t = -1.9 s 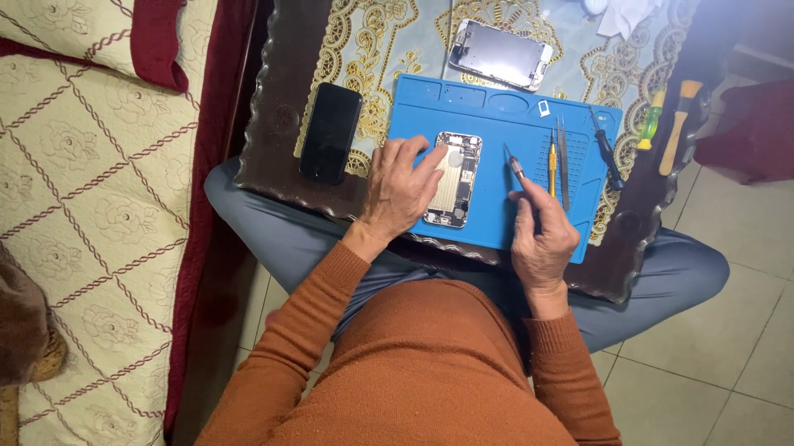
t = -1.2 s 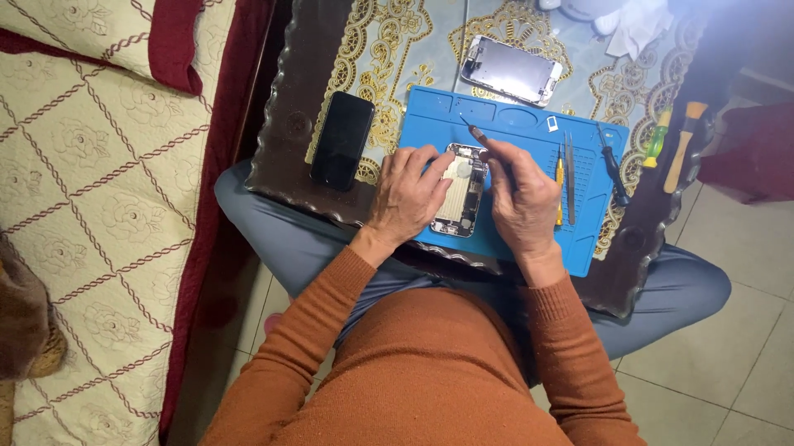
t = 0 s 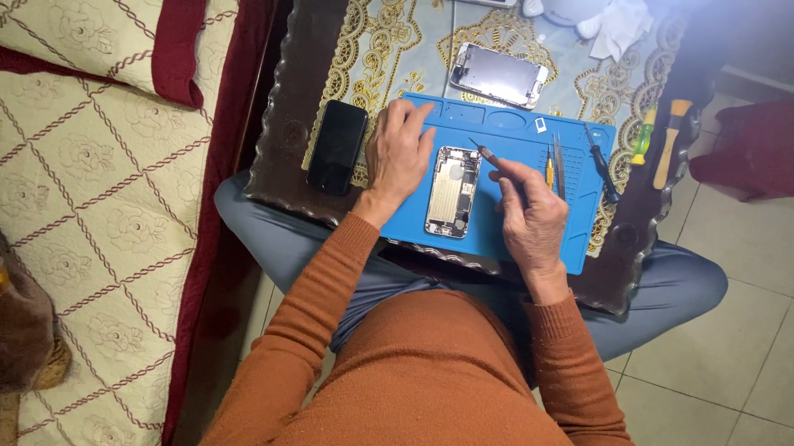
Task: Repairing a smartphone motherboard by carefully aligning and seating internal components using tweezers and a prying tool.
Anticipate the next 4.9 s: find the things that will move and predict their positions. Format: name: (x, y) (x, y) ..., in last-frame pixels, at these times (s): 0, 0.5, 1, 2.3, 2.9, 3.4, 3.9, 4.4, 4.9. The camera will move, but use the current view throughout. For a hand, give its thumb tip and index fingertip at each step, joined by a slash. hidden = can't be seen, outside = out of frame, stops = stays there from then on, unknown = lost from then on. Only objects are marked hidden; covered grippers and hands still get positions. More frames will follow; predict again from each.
small precision screwdriver with metallic handle: (491, 157) (487, 156) (483, 151) (474, 129) (474, 134) (475, 135) (484, 140) (493, 152) (494, 127)
left hand: (430, 127)/(431, 107) (430, 131)/(435, 115) (430, 131)/(432, 110) (429, 130)/(429, 112) (430, 130)/(429, 113) (429, 130)/(429, 113) (437, 128)/(438, 120) (439, 136)/(445, 138) (437, 109)/(438, 100)
right hand: (506, 177)/(499, 160) (502, 175)/(495, 160) (500, 172)/(492, 155) (491, 146)/(483, 130) (489, 149)/(481, 134) (490, 149)/(482, 134) (508, 157)/(501, 139) (532, 162)/(520, 155) (528, 137)/(521, 130)

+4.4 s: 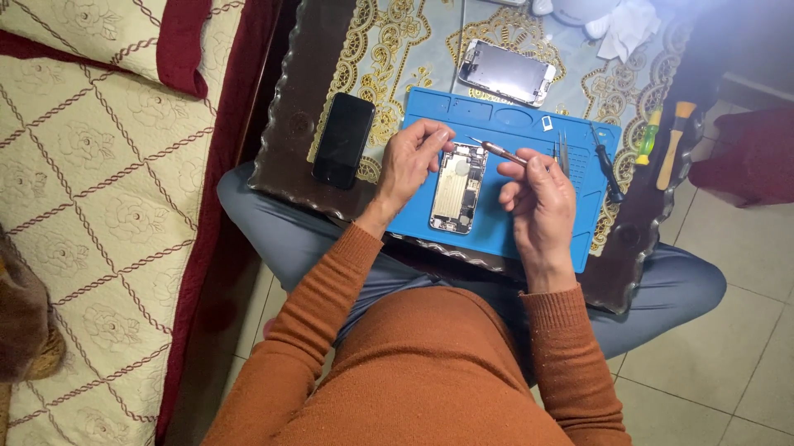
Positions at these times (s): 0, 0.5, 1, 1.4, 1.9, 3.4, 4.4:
small precision screwdriver with metallic handle: (499, 151) (500, 126) (493, 124) (501, 134) (487, 160) (477, 150) (475, 146)
left hand: (444, 134)/(451, 136) (443, 106)/(445, 98) (442, 123)/(461, 109) (441, 121)/(459, 112) (448, 128)/(454, 121) (454, 167)/(450, 146) (455, 164)/(449, 145)
right hand: (537, 162)/(525, 155) (534, 137)/(527, 130) (518, 133)/(511, 124) (520, 148)/(513, 135) (497, 165)/(497, 160) (481, 144)/(498, 149) (482, 141)/(487, 139)

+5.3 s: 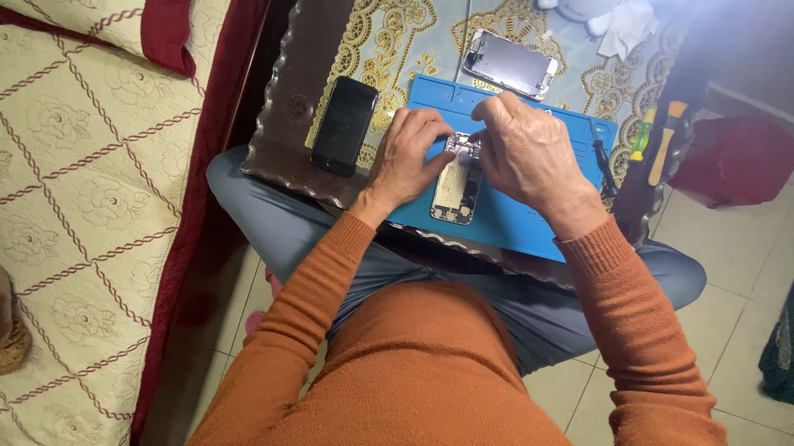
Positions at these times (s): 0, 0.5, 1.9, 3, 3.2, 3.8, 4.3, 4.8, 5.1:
small precision screwdriver with metallic handle: (478, 136) (479, 137) (506, 113) (507, 107) (497, 108) (492, 109) (494, 119) (490, 131) (490, 131)
left hand: (456, 154)/(451, 134) (457, 154)/(451, 133) (452, 119)/(456, 112) (450, 116)/(460, 109) (443, 120)/(449, 113) (444, 120)/(448, 115) (439, 112)/(442, 113) (441, 112)/(450, 121) (443, 113)/(448, 121)
right hand: (483, 130)/(483, 117) (489, 127)/(484, 115) (526, 104)/(519, 114) (530, 100)/(523, 112) (519, 101)/(512, 111) (510, 102)/(505, 110) (512, 110)/(506, 119) (518, 122)/(508, 132) (523, 121)/(511, 129)

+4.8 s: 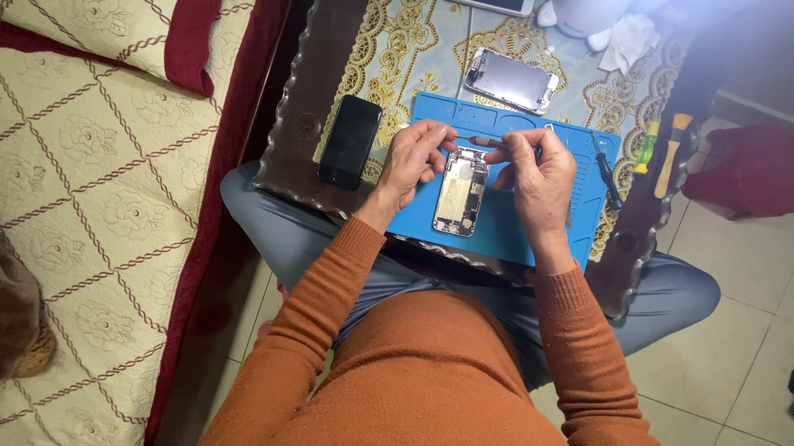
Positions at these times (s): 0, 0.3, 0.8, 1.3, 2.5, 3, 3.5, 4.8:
left hand: (442, 125)/(452, 134) (444, 126)/(450, 134) (445, 129)/(450, 136) (449, 130)/(449, 136) (448, 134)/(451, 146) (449, 135)/(452, 148) (444, 140)/(446, 147) (445, 173)/(448, 165)
right hand: (514, 134)/(505, 144) (519, 133)/(508, 141) (522, 133)/(508, 141) (514, 135)/(503, 143) (510, 147)/(504, 152) (518, 145)/(510, 151) (520, 145)/(517, 153) (494, 153)/(498, 159)

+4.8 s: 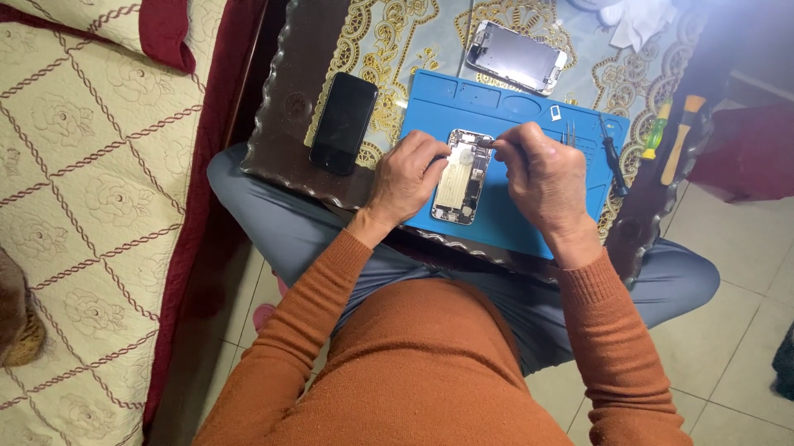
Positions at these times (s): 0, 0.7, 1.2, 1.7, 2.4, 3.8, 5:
small precision screwdriver with metallic handle: (493, 145) (482, 140) (477, 134) (480, 133) (483, 133) (494, 109) (502, 129)
left hand: (446, 160)/(449, 151) (447, 159)/(451, 154) (446, 160)/(449, 155) (446, 160)/(448, 154) (446, 160)/(449, 153) (453, 110)/(466, 96) (446, 120)/(449, 119)
right hand: (499, 140)/(503, 147) (484, 134)/(499, 141) (489, 125)/(504, 133) (487, 127)/(508, 131) (480, 131)/(494, 119) (501, 107)/(514, 115) (517, 133)/(516, 131)

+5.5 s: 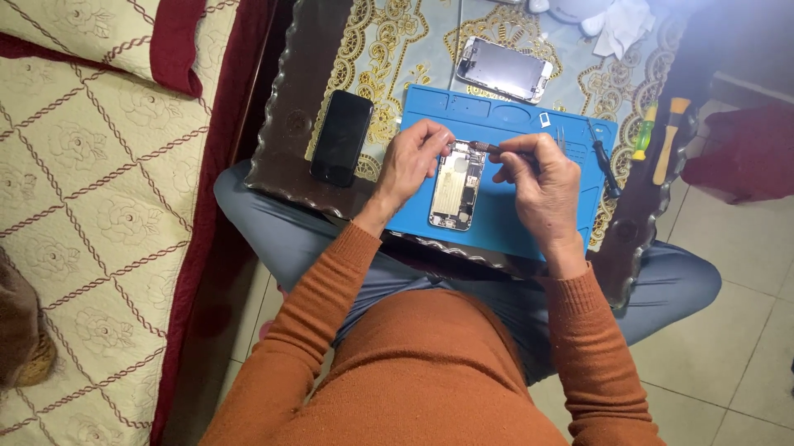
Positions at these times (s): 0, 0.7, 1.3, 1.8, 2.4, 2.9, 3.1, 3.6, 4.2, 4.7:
small precision screwdriver with metallic handle: (488, 147) (485, 150) (483, 148) (483, 146) (484, 147) (484, 152) (481, 153) (478, 153) (470, 151) (467, 147)
left hand: (445, 134)/(452, 140) (449, 141)/(450, 146) (441, 132)/(446, 140) (443, 133)/(447, 141) (438, 129)/(449, 138) (444, 182)/(445, 179) stops
right hand: (505, 153)/(501, 149) (500, 153)/(496, 149) (498, 152)/(496, 148) (498, 152)/(495, 148) (498, 150)/(495, 148) (491, 155)/(493, 152) (488, 153)/(490, 152) (486, 153)/(489, 154) (475, 143)/(485, 153) (476, 140)/(489, 144)

